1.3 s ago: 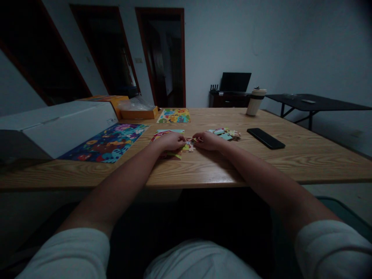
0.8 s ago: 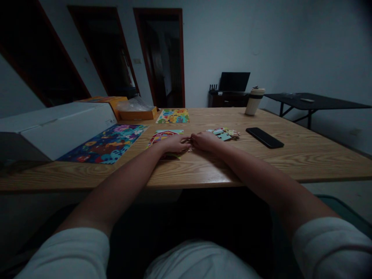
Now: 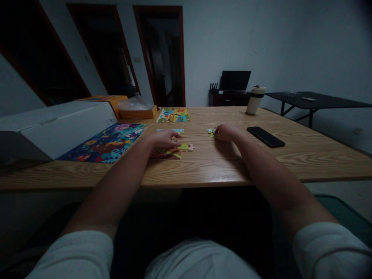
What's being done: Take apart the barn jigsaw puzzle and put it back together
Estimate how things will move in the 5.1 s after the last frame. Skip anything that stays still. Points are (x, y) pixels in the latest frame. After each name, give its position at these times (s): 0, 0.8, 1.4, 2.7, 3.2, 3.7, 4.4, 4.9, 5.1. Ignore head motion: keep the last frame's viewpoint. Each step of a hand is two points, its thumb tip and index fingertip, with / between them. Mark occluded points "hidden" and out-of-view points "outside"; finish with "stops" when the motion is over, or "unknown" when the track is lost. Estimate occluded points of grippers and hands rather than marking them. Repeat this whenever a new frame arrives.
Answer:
pink and green jigsaw section: (170, 153) (175, 154) (174, 154) (173, 149) (173, 146) (187, 141) (190, 132) (188, 129) (188, 127)
pink jigsaw piece with teal back: hidden hidden hidden hidden hidden (186, 149) (195, 161) stops
right hand: (218, 136)/(216, 134) (187, 161)/(178, 141) (188, 160)/(181, 139) (186, 148)/(183, 145) (185, 144)/(180, 139) (193, 135)/(188, 130) (199, 127)/(190, 124) (192, 137)/(186, 137) (192, 135)/(187, 135)

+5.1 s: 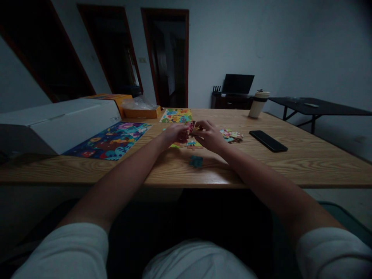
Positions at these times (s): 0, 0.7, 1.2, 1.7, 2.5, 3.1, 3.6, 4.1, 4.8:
red barn jigsaw section: (178, 134) (178, 134) (178, 134) (178, 134) (178, 134) (178, 134) (178, 134) (178, 134) (186, 142)
pink and green jigsaw section: (191, 128) (207, 124) (203, 126) (191, 137) (227, 132) hidden hidden hidden hidden
pink jigsaw piece with teal back: (197, 162) (199, 158) (190, 142) (187, 137) hidden hidden hidden hidden hidden
lime green jigsaw section: (195, 144) (195, 144) (195, 144) (197, 144) (199, 144) (198, 142) (197, 141) (201, 135) (216, 135)
pale blue jigsaw piece: (187, 130) (187, 130) (187, 130) (187, 130) (187, 130) hidden hidden hidden (203, 141)
left hand: (190, 127)/(188, 132) (199, 166)/(201, 160) (190, 136)/(188, 141) (188, 128)/(190, 133) (193, 148)/(193, 145) (193, 148)/(195, 140) (194, 147)/(198, 140) (193, 143)/(198, 133) (182, 149)/(187, 141)
right hand: (195, 136)/(190, 135) (205, 124)/(206, 116) (200, 127)/(202, 127) (191, 143)/(188, 137) (226, 132)/(225, 131) (205, 141)/(201, 133) (203, 141)/(201, 142) (202, 134)/(199, 136) (216, 130)/(217, 127)

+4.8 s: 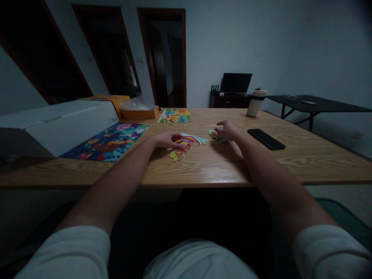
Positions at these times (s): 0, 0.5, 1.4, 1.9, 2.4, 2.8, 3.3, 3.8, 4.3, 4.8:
red barn jigsaw section: (185, 142) (195, 146) (197, 145) (198, 148) (196, 139) (193, 134) (194, 134) (194, 133) (195, 130) (198, 124)
pale blue jigsaw piece: (202, 140) (214, 148) stops
green and orange jigsaw section: (177, 154) (184, 162) stops
left hand: (181, 149)/(186, 141) (190, 157)/(195, 137) (192, 151)/(198, 128) (194, 143)/(196, 129) (194, 142)/(194, 127) (192, 138)/(192, 125) (192, 136)/(192, 128) (196, 141)/(193, 130) (194, 135)/(190, 123) (198, 134)/(194, 128)
right hand: (215, 129)/(216, 127) (201, 136)/(202, 139) (199, 135)/(197, 131) (197, 141)/(194, 135) (196, 132)/(197, 128) (196, 132)/(197, 130) (197, 128)/(197, 130) (193, 130)/(193, 130) (195, 128)/(194, 130) (199, 129)/(197, 129)

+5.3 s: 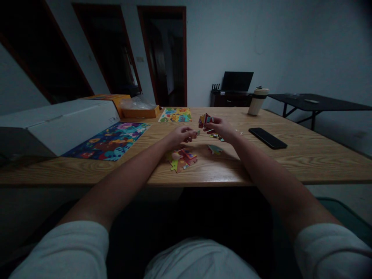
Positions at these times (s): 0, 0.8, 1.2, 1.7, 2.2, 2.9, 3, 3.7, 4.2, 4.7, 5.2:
red barn jigsaw section: (205, 121) (206, 122) (223, 128) hidden hidden hidden hidden hidden hidden hidden hidden
pale blue jigsaw piece: (216, 149) (216, 149) (216, 149) (216, 149) (211, 142) hidden hidden hidden hidden hidden hidden
green and orange jigsaw section: (183, 160) (183, 160) (183, 161) (183, 149) (182, 145) (188, 146) stops
left hand: (196, 133)/(196, 136) (194, 137)/(191, 135) (186, 155)/(187, 147) (183, 144)/(176, 145) (181, 149)/(183, 141) (185, 152)/(188, 140) (182, 154)/(187, 140) (188, 139)/(188, 131) (186, 142)/(187, 136) (184, 157)/(189, 145) (181, 156)/(188, 141)
right hand: (205, 125)/(201, 124) (205, 126)/(206, 125) (227, 133)/(228, 128) (210, 137)/(211, 133) (209, 146)/(214, 142) (194, 157)/(190, 142) (194, 156)/(190, 141) (197, 155)/(194, 139) (197, 153)/(194, 142) (197, 144)/(200, 142) (196, 148)/(195, 143)

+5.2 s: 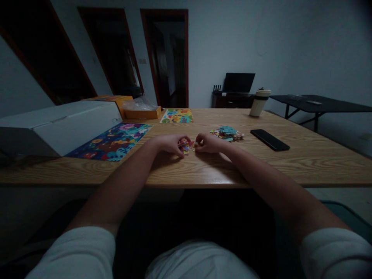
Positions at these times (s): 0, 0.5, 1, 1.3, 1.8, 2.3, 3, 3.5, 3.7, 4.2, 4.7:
pile of loose jigsaw pieces: (228, 134) (228, 134) (228, 134) (228, 134) (228, 134) (228, 134) (214, 136) (212, 135) (213, 136) (210, 137) (207, 137)
green and orange jigsaw section: (188, 146) (190, 144) (192, 143) (192, 142) (191, 144) (188, 145) (195, 144) (199, 144) (199, 143) stops
left hand: (182, 157)/(190, 142) (184, 150)/(193, 139) (185, 151)/(192, 139) (186, 151)/(192, 137) (190, 150)/(194, 138) (175, 131)/(177, 124) (194, 148)/(197, 143) (196, 148)/(199, 143) (197, 148)/(199, 143) (197, 147)/(198, 143) (197, 145)/(198, 139)
right hand: (197, 150)/(196, 145) (198, 149)/(198, 147) (201, 151)/(197, 142) (201, 149)/(196, 140) (201, 134)/(200, 127) (204, 129)/(204, 127) (210, 136)/(215, 131) (213, 134)/(214, 129) (213, 133)/(214, 127) (219, 140)/(214, 133) (211, 148)/(206, 137)

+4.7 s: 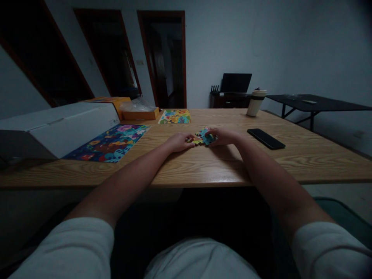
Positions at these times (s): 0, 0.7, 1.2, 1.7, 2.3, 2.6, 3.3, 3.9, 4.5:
green and orange jigsaw section: (196, 141) (192, 139) (189, 137) (189, 136) hidden hidden hidden hidden hidden
left hand: (196, 145)/(196, 139) (187, 139)/(188, 135) (192, 142)/(190, 136) (191, 140)/(185, 133) (188, 147)/(189, 141) (190, 154)/(192, 150) (187, 148)/(188, 144) (184, 143)/(185, 144) (183, 143)/(186, 143)
right hand: (210, 148)/(204, 138) (218, 136)/(216, 129) (207, 138)/(207, 131) unknown

